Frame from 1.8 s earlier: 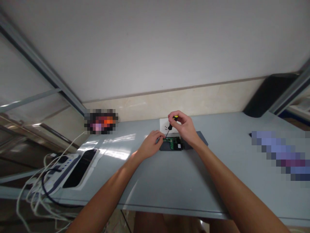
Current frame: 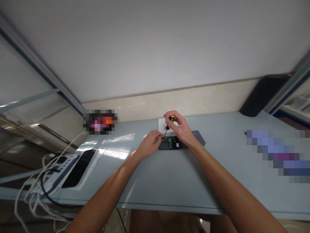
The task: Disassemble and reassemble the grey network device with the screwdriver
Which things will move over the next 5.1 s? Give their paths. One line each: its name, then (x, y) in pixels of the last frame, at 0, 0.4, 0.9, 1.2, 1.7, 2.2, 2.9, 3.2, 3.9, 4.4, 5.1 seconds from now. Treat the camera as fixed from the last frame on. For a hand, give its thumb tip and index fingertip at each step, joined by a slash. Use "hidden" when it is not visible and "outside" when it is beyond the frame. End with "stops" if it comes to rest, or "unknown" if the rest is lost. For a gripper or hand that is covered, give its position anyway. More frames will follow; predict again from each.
right hand: (166, 120)/(166, 120) (168, 119)/(167, 117) (167, 120)/(166, 115) (168, 117)/(166, 114) (166, 119)/(167, 119) (167, 119)/(165, 116) stops

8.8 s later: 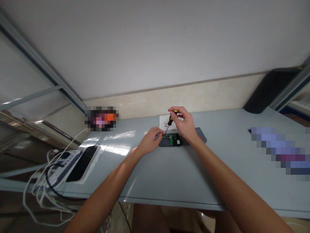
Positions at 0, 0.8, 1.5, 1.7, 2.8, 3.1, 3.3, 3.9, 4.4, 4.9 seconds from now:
right hand: (171, 112)/(168, 111) (171, 112)/(168, 111) (171, 112)/(168, 110) (171, 112)/(168, 110) (169, 117)/(167, 110) (170, 114)/(168, 109) (168, 115)/(169, 113) (168, 115)/(168, 111) (165, 117)/(166, 116) (168, 116)/(167, 111)

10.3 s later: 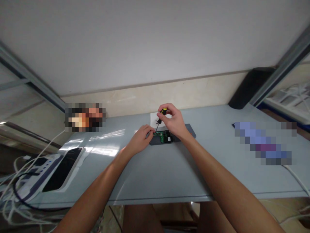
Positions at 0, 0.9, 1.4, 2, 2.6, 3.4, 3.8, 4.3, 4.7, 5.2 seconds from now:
right hand: (158, 114)/(158, 111) (158, 114)/(154, 107) (155, 116)/(155, 110) (156, 115)/(155, 108) (158, 116)/(157, 110) (156, 118)/(155, 112) (154, 119)/(153, 114) (155, 119)/(152, 113) stops

